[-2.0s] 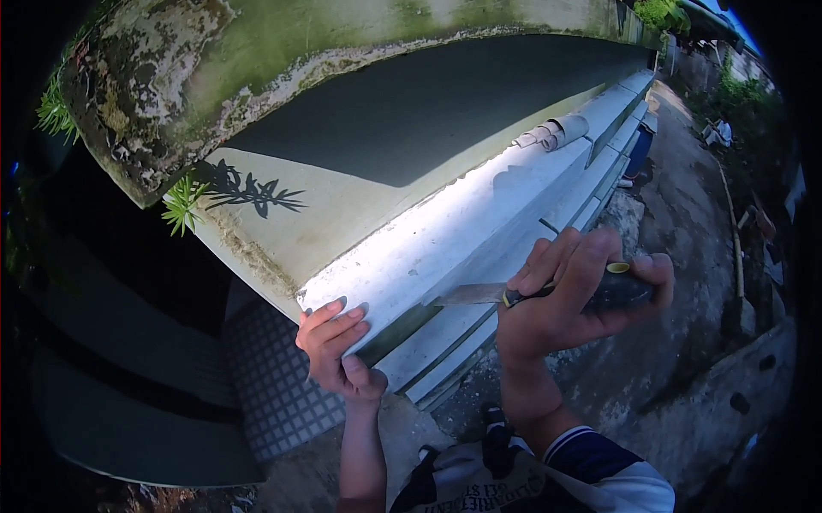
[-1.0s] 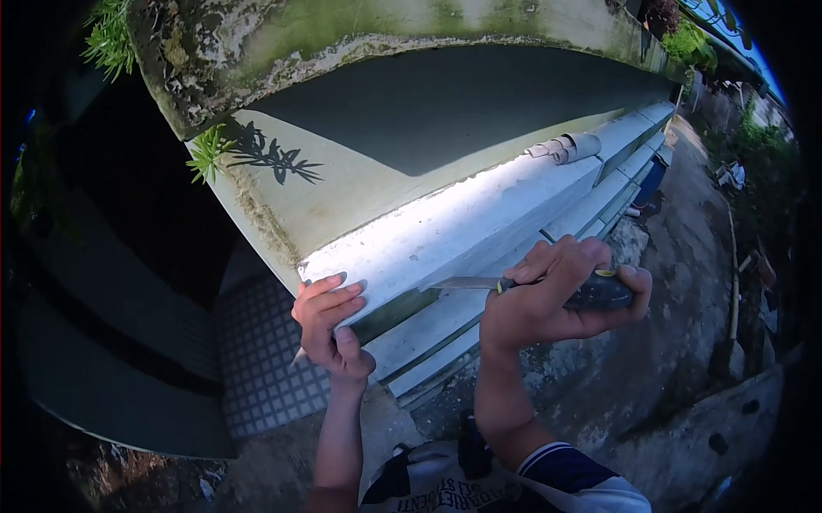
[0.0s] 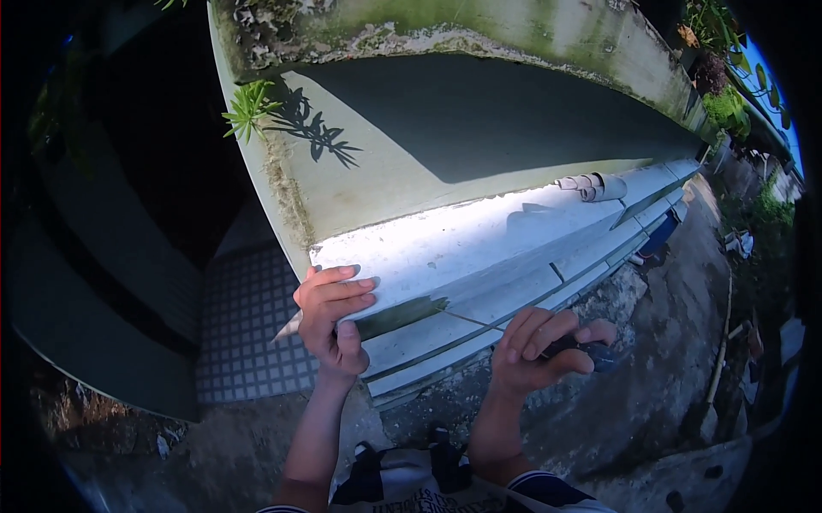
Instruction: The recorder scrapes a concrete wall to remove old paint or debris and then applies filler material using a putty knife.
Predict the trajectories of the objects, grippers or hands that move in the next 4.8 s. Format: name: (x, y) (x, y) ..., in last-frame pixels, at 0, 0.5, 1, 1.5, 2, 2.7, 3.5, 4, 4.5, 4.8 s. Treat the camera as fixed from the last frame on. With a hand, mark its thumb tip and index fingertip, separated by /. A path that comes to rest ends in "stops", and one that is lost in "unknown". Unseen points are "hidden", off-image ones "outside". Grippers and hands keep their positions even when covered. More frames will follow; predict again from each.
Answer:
putty knife with black and yellow handle: (527, 337) (536, 314) (528, 309) (527, 302) (537, 305) (526, 315) (543, 309) (543, 338) (522, 418) (551, 447)
right hand: (589, 362)/(580, 332) (620, 311)/(584, 332) (612, 301)/(578, 323) (608, 289)/(575, 315) (610, 291)/(581, 318) (604, 310)/(574, 338) (597, 293)/(573, 324) (557, 321)/(543, 344) (533, 409)/(529, 406) (563, 443)/(560, 436)

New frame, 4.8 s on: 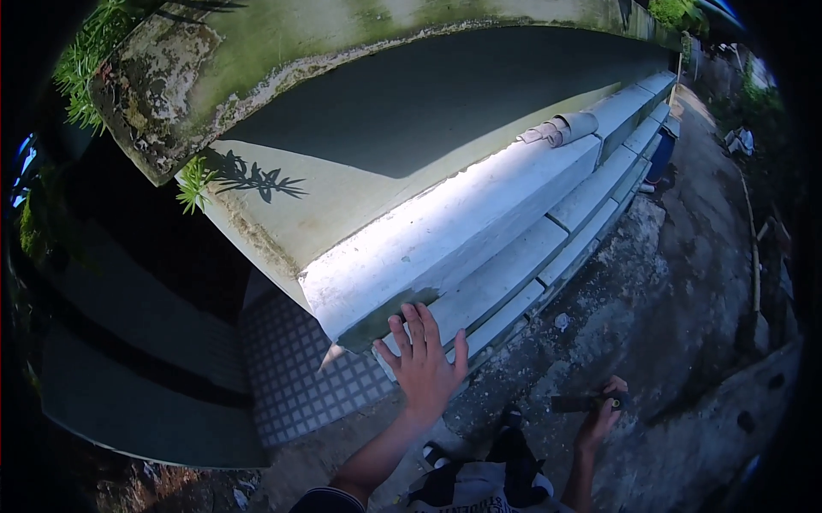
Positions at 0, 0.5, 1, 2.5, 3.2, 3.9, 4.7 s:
putty knife with black and yellow handle: (593, 403) (566, 338) (560, 301) (485, 371) (446, 370) (469, 377) (465, 403)
rolled grey sandpaper: (561, 130) (561, 130) (561, 130) (562, 295) (514, 383) (517, 389) (510, 400)
left hand: (458, 334)/(423, 303) (464, 336)/(438, 308) (540, 324)/(507, 293) (527, 374)/(513, 362) (493, 383)/(484, 362) (512, 387)/(502, 361) (512, 408)/(503, 387)
right hand: (604, 395)/(601, 388) (578, 337)/(583, 330) (585, 305)/(588, 297) (551, 324)/(560, 300) (542, 353)/(536, 345) (528, 393)/(509, 388) (529, 417)/(496, 379)

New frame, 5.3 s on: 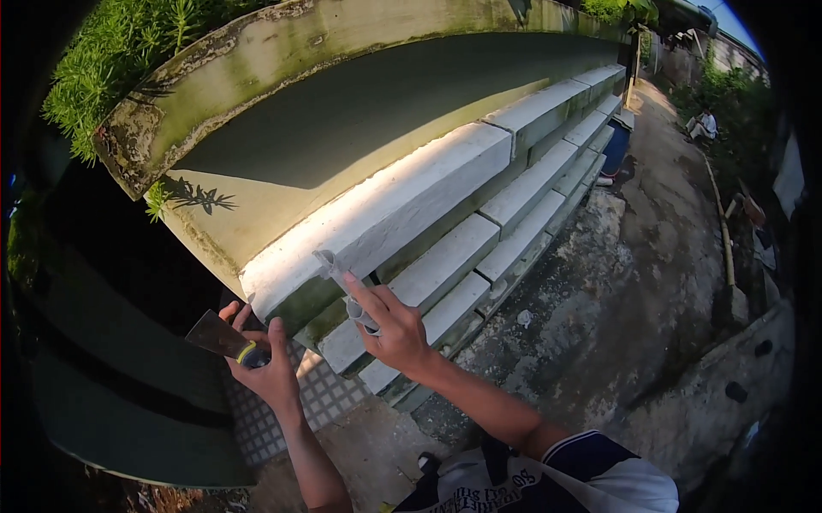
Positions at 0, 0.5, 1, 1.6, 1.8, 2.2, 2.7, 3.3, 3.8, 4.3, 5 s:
putty knife with black and yellow handle: (240, 349) (253, 322) (248, 326) (245, 327) (246, 332) (251, 328) (251, 332) (246, 332) (249, 330) (245, 333) (241, 335)
rolled grey sandpaper: (349, 290) (430, 218) (401, 257) (432, 228) (357, 288) (493, 176) (361, 292) (412, 224) (476, 181) (356, 288) (368, 264)
left hand: (280, 324)/(251, 313) (288, 300)/(263, 282) (283, 303)/(266, 288) (281, 307)/(270, 295) (281, 309)/(269, 296) (285, 304)/(264, 286) (285, 306)/(260, 289) (275, 305)/(263, 294) (279, 302)/(263, 289) (274, 305)/(262, 293) (270, 307)/(260, 295)
right hand: (372, 312)/(358, 275) (448, 235)/(435, 202) (417, 275)/(403, 243) (423, 247)/(433, 212) (386, 309)/(355, 275) (486, 204)/(481, 171) (387, 313)/(366, 275) (404, 249)/(414, 208) (465, 209)/(472, 172) (396, 305)/(362, 274) (394, 289)/(376, 248)

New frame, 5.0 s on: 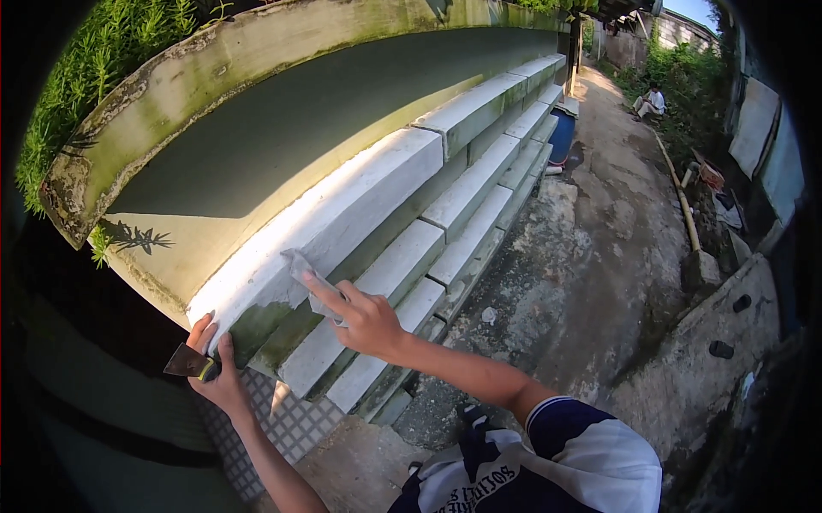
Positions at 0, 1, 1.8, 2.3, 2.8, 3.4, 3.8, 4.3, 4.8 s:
rolled grey sandpaper: (312, 282) (379, 253) (321, 297) (358, 239) (401, 212) (308, 304) (435, 187) (291, 323) (411, 191)
right hand: (343, 305)/(317, 266) (400, 270)/(370, 248) (358, 303)/(328, 270) (357, 265)/(361, 223) (397, 242)/(395, 205) (344, 323)/(307, 295) (429, 210)/(433, 177) (333, 339)/(291, 311) (405, 217)/(410, 181)

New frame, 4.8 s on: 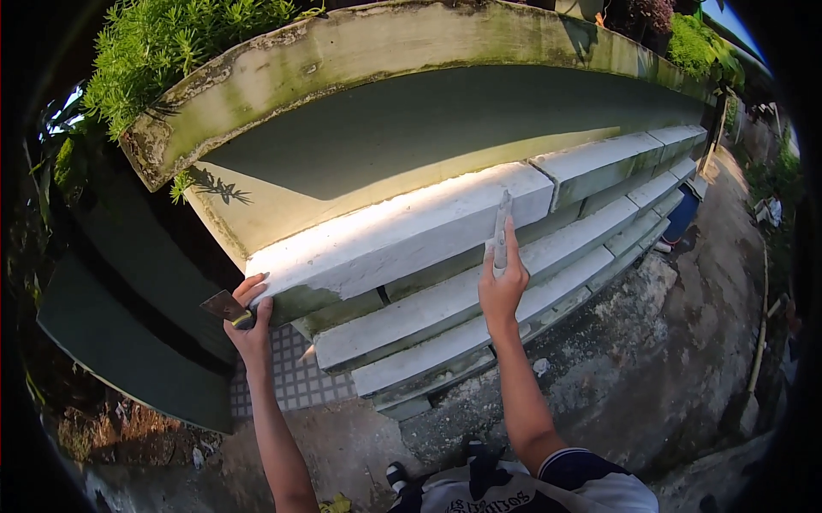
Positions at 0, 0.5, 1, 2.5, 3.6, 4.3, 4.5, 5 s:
rolled grey sandpaper: (501, 231) (340, 312) (468, 255) (442, 275) (380, 292) (372, 285) (385, 281) (538, 215)
right hand: (486, 254)/(502, 221) (371, 343)/(344, 308) (453, 271)/(473, 241) (460, 297)/(452, 264) (403, 319)/(372, 285) (386, 311)/(382, 274) (413, 304)/(386, 271) (521, 232)/(541, 202)

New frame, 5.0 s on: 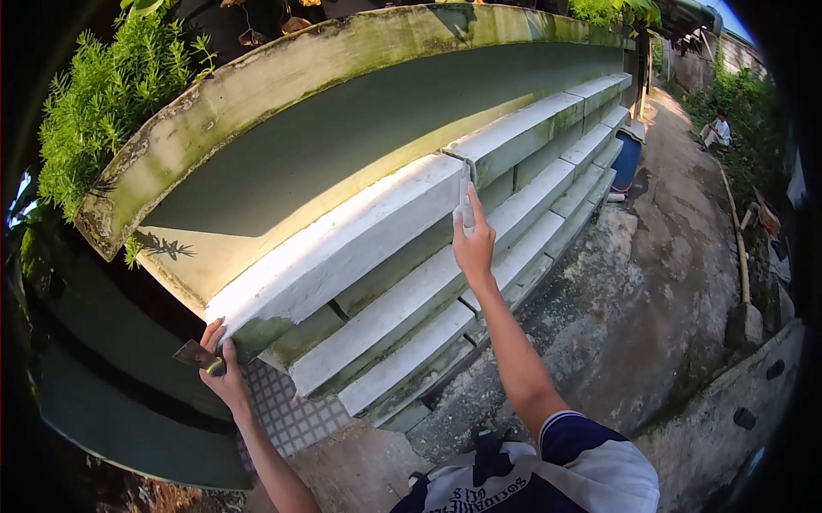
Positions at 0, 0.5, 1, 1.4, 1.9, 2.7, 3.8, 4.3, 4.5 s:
putty knife with black and yellow handle: (209, 363) (214, 365) (219, 366) (221, 366) stops
rolled grey sandpaper: (465, 199) (307, 318) (368, 273) (338, 309) (347, 314) (356, 315) (329, 314) stops
left hand: (224, 343)/(219, 330) (229, 344)/(226, 334) (233, 343)/(230, 331) (237, 344)/(233, 330) (239, 342)/(227, 324) (237, 342)/(234, 329) (238, 344)/(234, 330) (241, 344)/(231, 326) (238, 343)/(238, 329)
right hand: (453, 219)/(464, 186) (328, 343)/(317, 302) (362, 301)/(365, 265) (355, 334)/(332, 303) (356, 339)/(345, 307) (371, 337)/(360, 301) (357, 342)/(326, 306) (350, 333)/(330, 295) (352, 333)/(334, 294)

